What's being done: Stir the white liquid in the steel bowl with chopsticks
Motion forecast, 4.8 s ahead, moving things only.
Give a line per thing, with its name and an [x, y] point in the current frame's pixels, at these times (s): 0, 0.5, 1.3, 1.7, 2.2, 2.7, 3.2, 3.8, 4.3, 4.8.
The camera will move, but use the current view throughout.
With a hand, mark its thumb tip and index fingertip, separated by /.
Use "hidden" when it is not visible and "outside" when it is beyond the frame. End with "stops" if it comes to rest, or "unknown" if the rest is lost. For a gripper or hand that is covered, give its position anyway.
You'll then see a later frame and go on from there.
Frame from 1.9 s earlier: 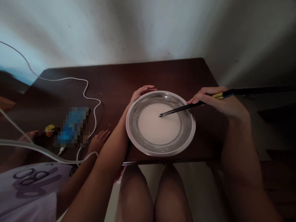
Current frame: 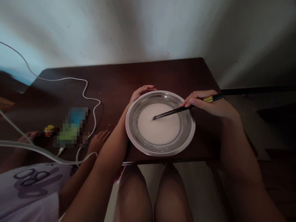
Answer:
pair of black chopsticks with gold bands: [188, 107] [195, 103] [194, 103] [194, 105] [202, 106] [191, 113] [189, 107] [196, 110] [187, 112] [190, 106]
right hand: [187, 100]/[188, 108] [191, 95]/[190, 104] [191, 97]/[190, 105] [190, 97]/[191, 106] [193, 97]/[194, 107] [189, 103]/[191, 112] [189, 101]/[189, 109] [189, 100]/[192, 110] [186, 104]/[187, 112] [188, 100]/[189, 108]

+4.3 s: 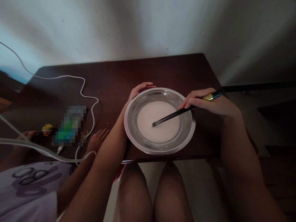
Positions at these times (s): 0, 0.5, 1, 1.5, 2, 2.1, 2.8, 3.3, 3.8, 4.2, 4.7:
pair of black chopsticks with gold bands: [188, 109] [191, 103] [202, 99] [201, 105] [192, 108] [191, 104] [191, 106] [197, 101] [201, 103] [198, 105] [191, 107]
right hand: [187, 101]/[188, 109] [189, 96]/[190, 105] [194, 91]/[194, 101] [193, 94]/[194, 105] [190, 98]/[191, 107] [190, 96]/[190, 105] [190, 97]/[191, 107] [192, 93]/[192, 103] [192, 94]/[194, 104] [192, 95]/[193, 105] [189, 98]/[190, 107]

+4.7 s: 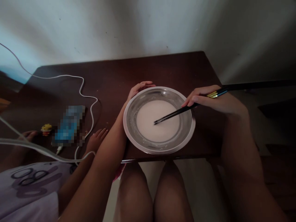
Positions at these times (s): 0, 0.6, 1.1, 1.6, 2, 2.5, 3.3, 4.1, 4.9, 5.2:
pair of black chopsticks with gold bands: [191, 107] [202, 99] [199, 104] [192, 107] [193, 106] [193, 102] [193, 102] [197, 99] [199, 101] [196, 102]
right hand: [189, 98]/[190, 106] [194, 91]/[193, 101] [192, 94]/[193, 105] [189, 98]/[191, 108] [190, 98]/[191, 107] [190, 96]/[190, 104] [190, 96]/[190, 105] [192, 93]/[193, 102] [191, 94]/[193, 104] [191, 96]/[192, 105]

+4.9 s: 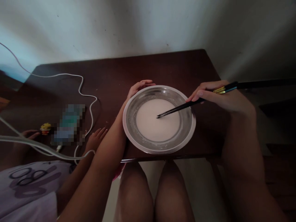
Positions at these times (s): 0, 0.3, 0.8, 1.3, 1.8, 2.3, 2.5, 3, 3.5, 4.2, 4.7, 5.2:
pair of black chopsticks with gold bands: [197, 101] [194, 102] [197, 105] [191, 105] [199, 103] [194, 107] [192, 101] [196, 100] [202, 99] [191, 106] [192, 103] [193, 102]

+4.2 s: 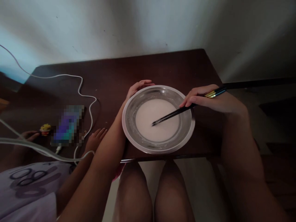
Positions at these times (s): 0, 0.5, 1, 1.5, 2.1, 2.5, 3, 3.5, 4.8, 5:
pair of black chopsticks with gold bands: [189, 107] [190, 104] [191, 103] [198, 102] [190, 108] [193, 108] [190, 107] [191, 102] [194, 100] [196, 105]
right hand: [186, 99]/[187, 108] [186, 98]/[187, 106] [187, 96]/[188, 104] [189, 94]/[190, 104] [185, 100]/[187, 109] [187, 99]/[190, 108] [186, 101]/[187, 108] [187, 95]/[188, 104] [189, 94]/[190, 103] [189, 97]/[190, 107]

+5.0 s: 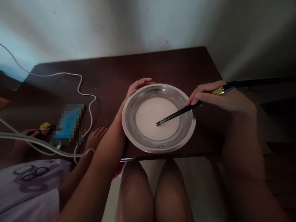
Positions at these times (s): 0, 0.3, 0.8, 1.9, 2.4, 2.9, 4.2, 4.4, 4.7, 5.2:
pair of black chopsticks with gold bands: [196, 104] [200, 99] [196, 105] [202, 100] [194, 106] [190, 106] [198, 100] [190, 107] [195, 105] [190, 106]

